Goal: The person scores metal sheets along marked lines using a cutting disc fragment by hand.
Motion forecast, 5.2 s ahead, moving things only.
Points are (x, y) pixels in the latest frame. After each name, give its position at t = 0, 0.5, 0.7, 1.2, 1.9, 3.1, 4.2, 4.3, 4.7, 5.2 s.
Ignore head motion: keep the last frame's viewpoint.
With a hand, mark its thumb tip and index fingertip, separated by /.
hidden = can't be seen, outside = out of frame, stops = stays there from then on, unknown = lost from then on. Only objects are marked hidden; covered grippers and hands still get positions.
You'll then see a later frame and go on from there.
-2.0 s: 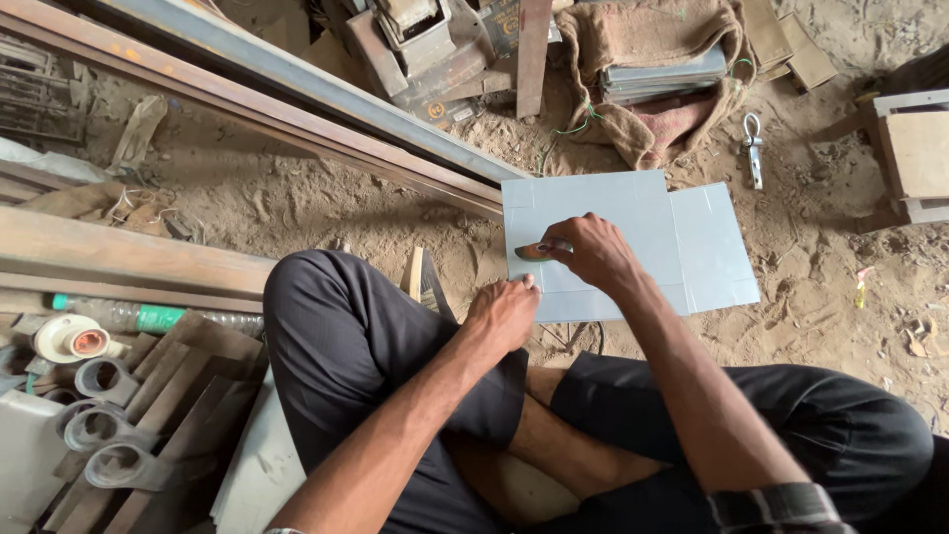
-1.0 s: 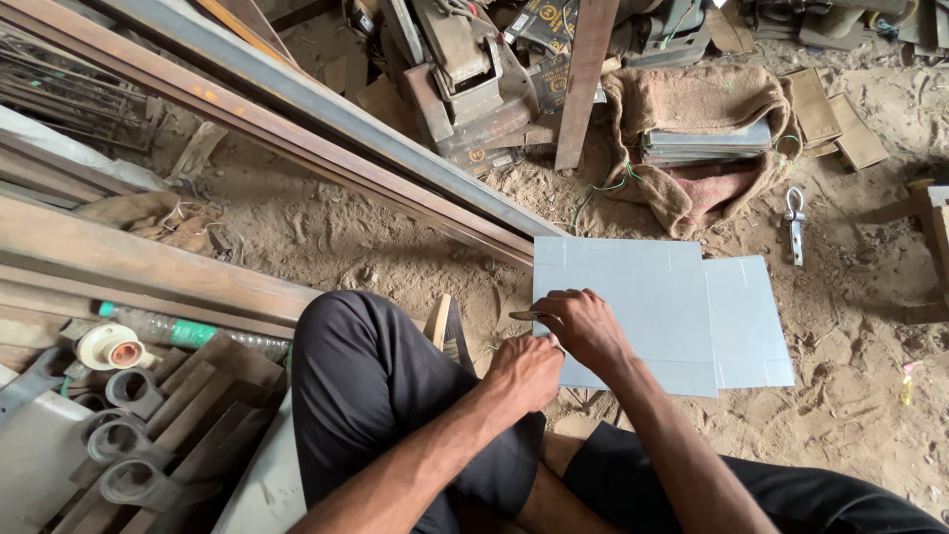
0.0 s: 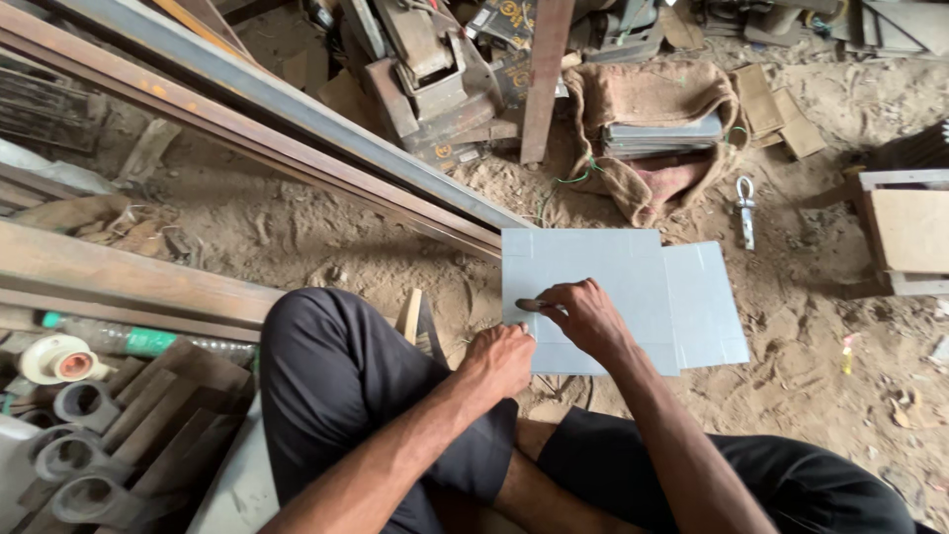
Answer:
cutting disc fragment: (534, 306) (518, 309) (532, 305) (518, 299) (508, 302) (520, 258) (639, 310) (639, 310) (626, 317) (636, 313)
large grey scored metal sheet: (584, 285) (584, 285) (584, 285) (584, 285) (584, 285) (584, 285) (550, 299) (547, 298) (550, 305) (559, 295)
left hand: (504, 359)/(503, 364) (515, 363)/(510, 365) (511, 359)/(509, 366) (499, 357)/(496, 363) (505, 355)/(503, 358) (499, 352)/(499, 356) (500, 310)/(482, 297) (494, 309)/(477, 297) (491, 306)/(479, 310) (496, 289)/(493, 291)
right hand: (537, 311)/(530, 305) (524, 311)/(520, 307) (541, 312)/(537, 305) (526, 303)/(519, 297) (516, 305)/(512, 304) (523, 275)/(524, 264) (632, 325)/(644, 320) (631, 327)/(642, 322) (621, 335)/(632, 327) (624, 331)/(640, 322)

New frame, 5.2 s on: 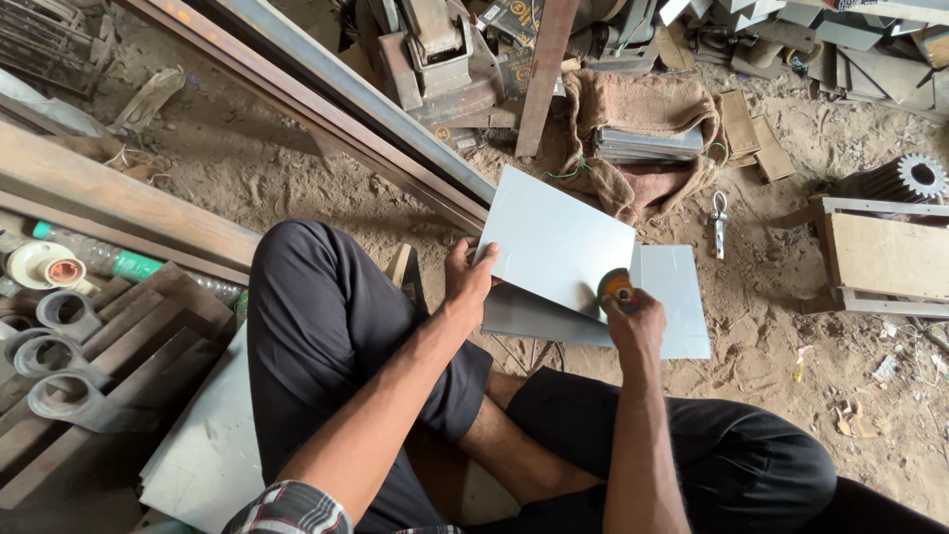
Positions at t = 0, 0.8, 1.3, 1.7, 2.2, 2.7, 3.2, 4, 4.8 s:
cutting disc fragment: (617, 288) (684, 292) (608, 305) (568, 325) (632, 282) (598, 300) (577, 275) (588, 277) (573, 280)
large grey scored metal sheet: (558, 243) (603, 257) (583, 263) (572, 251) (574, 245) (551, 236) (562, 229) (559, 228) (578, 226)
small metal template piece: hidden (466, 249) (512, 181) (526, 241) (520, 246) (515, 251) (510, 256) (497, 269) (499, 272)
left hand: (494, 245)/(491, 248) (468, 242)/(471, 254) (508, 160)/(511, 173) (521, 235)/(511, 234) (543, 259)/(545, 251) (540, 251)/(543, 237) (516, 244)/(509, 234) (505, 253)/(502, 242) (508, 254)/(500, 252)
right hand: (605, 302)/(620, 297) (670, 293)/(677, 288) (604, 319)/(613, 311) (568, 327)/(573, 328) (627, 287)/(634, 277) (598, 309)/(597, 304) (584, 280)/(586, 283) (597, 282)/(599, 282) (585, 289)/(583, 289)

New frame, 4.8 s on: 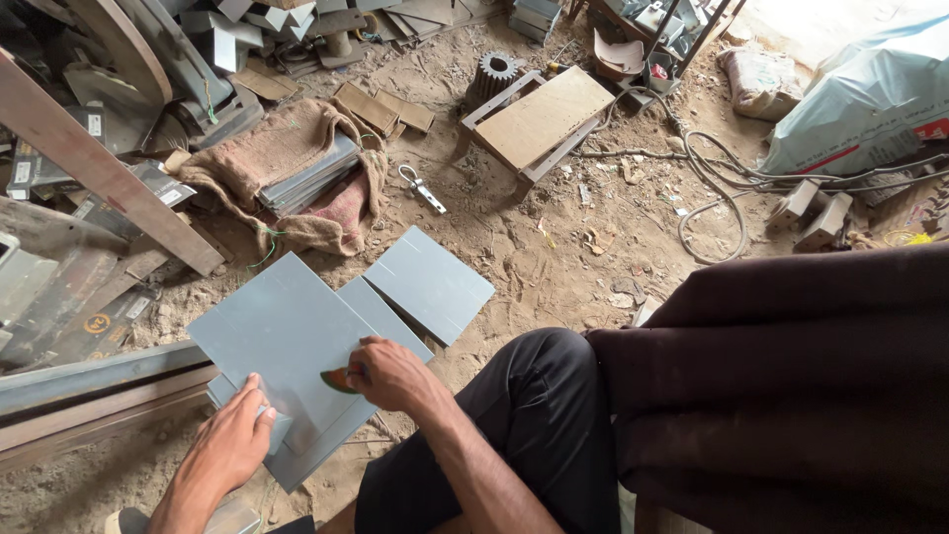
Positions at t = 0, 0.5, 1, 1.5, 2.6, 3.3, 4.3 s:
cutting disc fragment: (340, 380) (339, 390) (341, 392) (341, 393) (342, 384) (363, 375) (318, 392)
left hand: (267, 409)/(260, 411) (268, 412)/(260, 413) (277, 410)/(271, 418) (275, 415)/(268, 414) (276, 413)/(271, 417) (292, 405)/(284, 401) (266, 446)/(258, 439)
right hand: (356, 376)/(355, 376) (351, 391)/(350, 381) (354, 390)/(352, 383) (354, 390)/(351, 383) (354, 380)/(354, 379) (367, 379)/(366, 378) (333, 386)/(329, 387)

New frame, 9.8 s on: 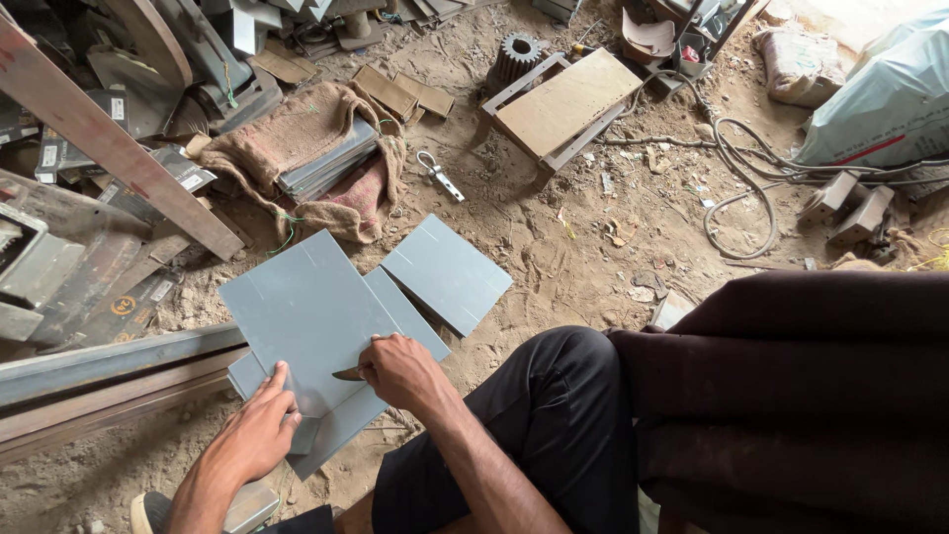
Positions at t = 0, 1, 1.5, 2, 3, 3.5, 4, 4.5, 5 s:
cutting disc fragment: (350, 374) (348, 373) (347, 375) (354, 378) (353, 372) (354, 363) (350, 353) (367, 342) (370, 357)
small metal template piece: (304, 435) (303, 430) (305, 428) (303, 427) (301, 426) (302, 428) (295, 404) (302, 384) (313, 387)
left hand: (297, 413)/(287, 420) (292, 408)/(283, 418) (292, 407)/(287, 411) (290, 409)/(288, 409) (291, 406)/(281, 415) (293, 406)/(284, 417) (286, 398)/(282, 407) (284, 386)/(276, 380) (300, 405)/(283, 374)
right hand: (367, 368)/(366, 373) (364, 372)/(361, 372) (362, 374)/(356, 373) (369, 378)/(360, 372) (369, 368)/(363, 365) (373, 361)/(365, 356) (371, 347)/(365, 346) (380, 341)/(372, 340) (378, 357)/(377, 347)

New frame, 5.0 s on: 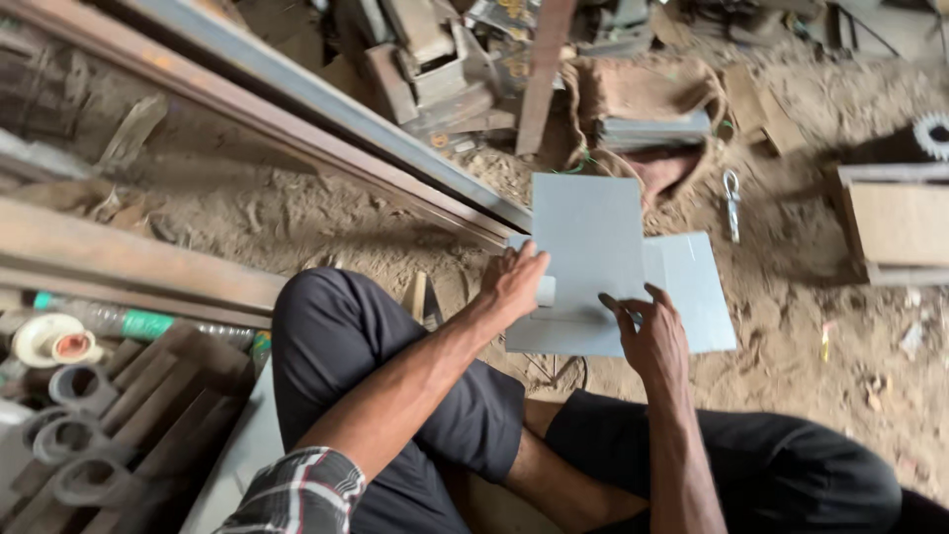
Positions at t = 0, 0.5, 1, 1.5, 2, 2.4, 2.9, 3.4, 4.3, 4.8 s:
cutting disc fragment: (612, 304) (613, 310) (605, 316) (601, 314) (600, 314) (604, 306) (602, 311) (596, 310) (574, 296) (586, 298)
left hand: (526, 296)/(533, 265) (522, 275)/(534, 269) (536, 306)/(543, 283) (540, 313)/(546, 274) (538, 309)/(540, 267) (558, 297)/(558, 248) (550, 309)/(534, 265) (540, 315)/(537, 263) (517, 308)/(536, 245) (526, 309)/(542, 247)
right hand: (620, 309)/(622, 301) (620, 315)/(620, 308) (611, 323)/(611, 315) (609, 320)/(608, 311) (607, 322)/(606, 313) (610, 316)/(610, 314) (610, 318)/(609, 308) (606, 318)/(606, 307) (590, 307)/(581, 300) (598, 307)/(592, 300)

